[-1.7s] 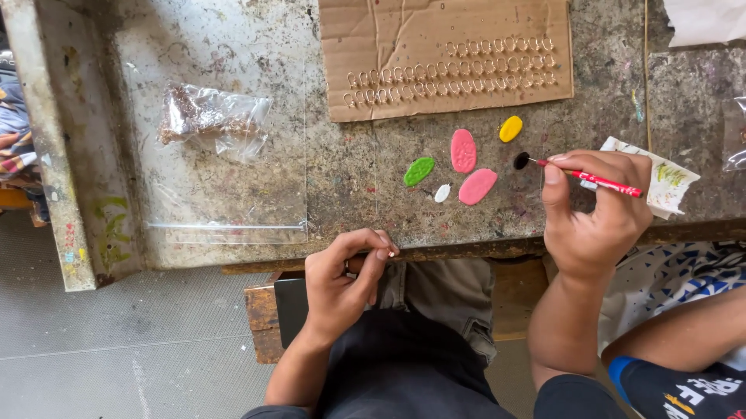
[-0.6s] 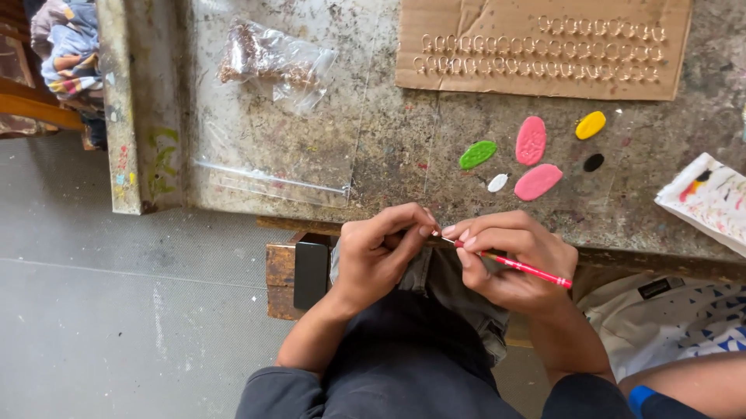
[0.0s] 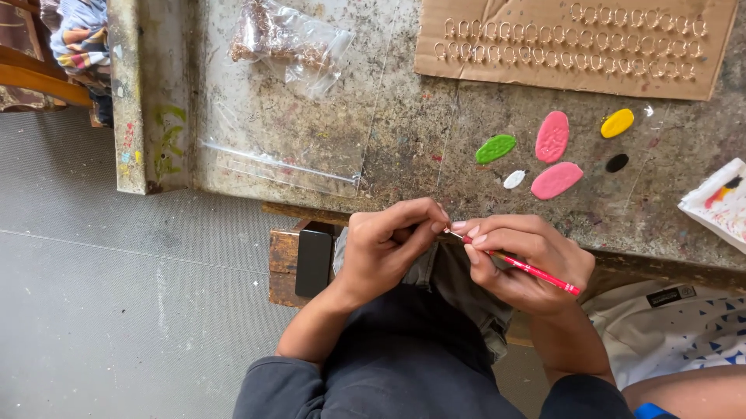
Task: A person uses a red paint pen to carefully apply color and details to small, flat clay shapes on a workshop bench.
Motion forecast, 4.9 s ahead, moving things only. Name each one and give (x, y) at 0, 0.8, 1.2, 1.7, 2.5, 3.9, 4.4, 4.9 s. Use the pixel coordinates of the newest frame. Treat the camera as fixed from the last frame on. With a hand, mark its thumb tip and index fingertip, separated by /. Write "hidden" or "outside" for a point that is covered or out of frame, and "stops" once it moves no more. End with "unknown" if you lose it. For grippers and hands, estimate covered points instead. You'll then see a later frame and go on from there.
red paint pen: (516, 263) (514, 263) (515, 265) (514, 266) (727, 199) (511, 274) stops
right hand: (466, 240)/(476, 246) (465, 239)/(475, 244) (465, 239)/(475, 247) (464, 240)/(475, 246) (671, 171)/(674, 175) (459, 243)/(472, 250) stops

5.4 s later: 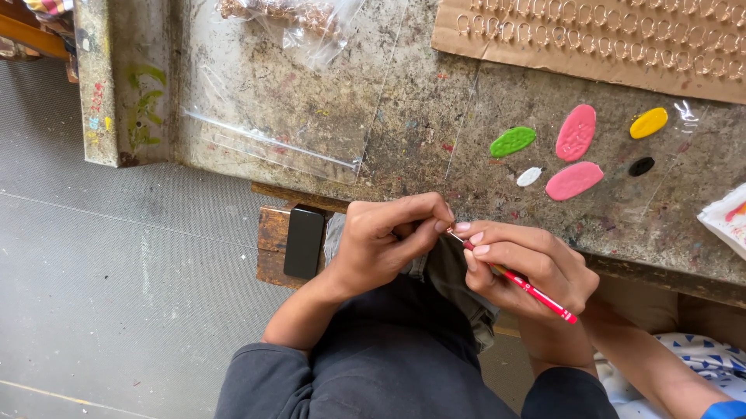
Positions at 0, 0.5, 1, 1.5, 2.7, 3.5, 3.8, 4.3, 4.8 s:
red paint pen: (516, 279) (653, 281) (737, 207) (718, 269) (519, 279) stops
right hand: (465, 243)/(476, 250) (593, 231)/(615, 236) (683, 172)/(685, 182) (641, 223)/(660, 226) (466, 243)/(480, 248) stops

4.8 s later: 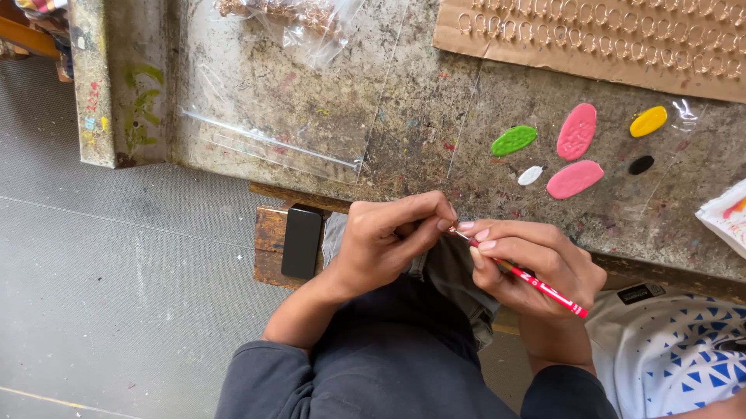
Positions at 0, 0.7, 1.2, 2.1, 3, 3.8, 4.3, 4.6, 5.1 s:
red paint pen: (522, 275) (640, 312) outside (692, 274) (686, 227) (685, 201) (709, 209) (737, 195) outside
right hand: (469, 239)/(483, 246) (629, 266)/(645, 284) outside (681, 223)/(696, 233) (639, 197)/(643, 200) (643, 166)/(647, 174) (668, 177)/(670, 181) (697, 156)/(710, 161) (708, 127)/(711, 128)

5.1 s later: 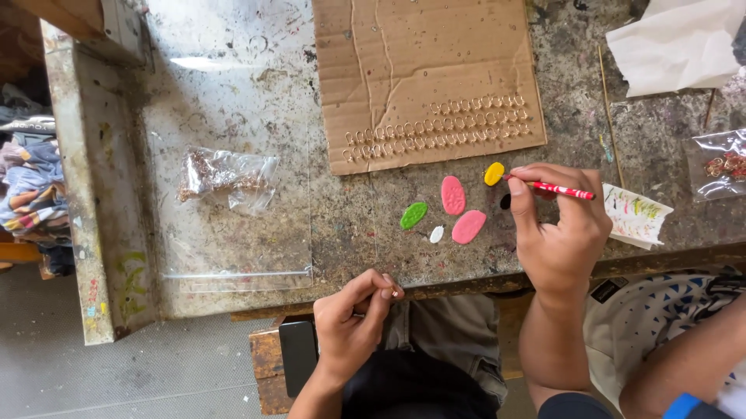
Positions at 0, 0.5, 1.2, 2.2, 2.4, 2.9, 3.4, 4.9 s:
red paint pen: (551, 187) (547, 186) (463, 310) (449, 312) stops
left hand: (386, 286)/(388, 288) (388, 286)/(390, 284) (382, 277)/(383, 273) (381, 277)/(383, 277) stops
right hand: (518, 177)/(521, 176) (516, 174)/(518, 176) (413, 303)/(424, 301) (408, 297)/(418, 298) stops

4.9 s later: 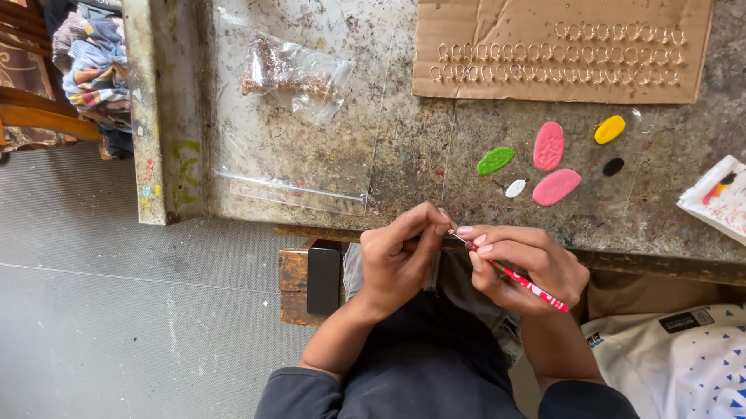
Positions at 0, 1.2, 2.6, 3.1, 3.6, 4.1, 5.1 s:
red paint pen: (513, 275) (513, 276) (512, 275) (511, 275) (510, 276) (509, 275) (613, 257)
right hand: (470, 246)/(480, 251) (470, 246)/(480, 250) (467, 247)/(476, 253) (466, 247)/(475, 252) (467, 250)/(476, 253) (467, 251)/(476, 255) (576, 210)/(577, 220)

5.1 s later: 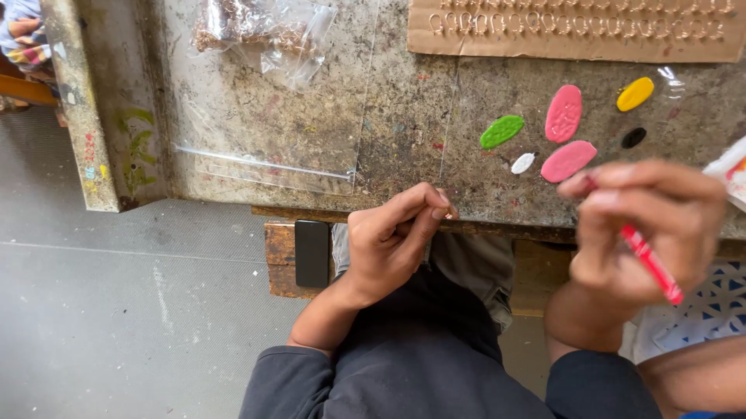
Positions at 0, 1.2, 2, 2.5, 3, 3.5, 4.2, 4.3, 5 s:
red paint pen: (635, 242) (604, 249) (525, 254) stops
right hand: (597, 189)/(595, 199) (536, 231)/(551, 228) (472, 222)/(486, 230) stops

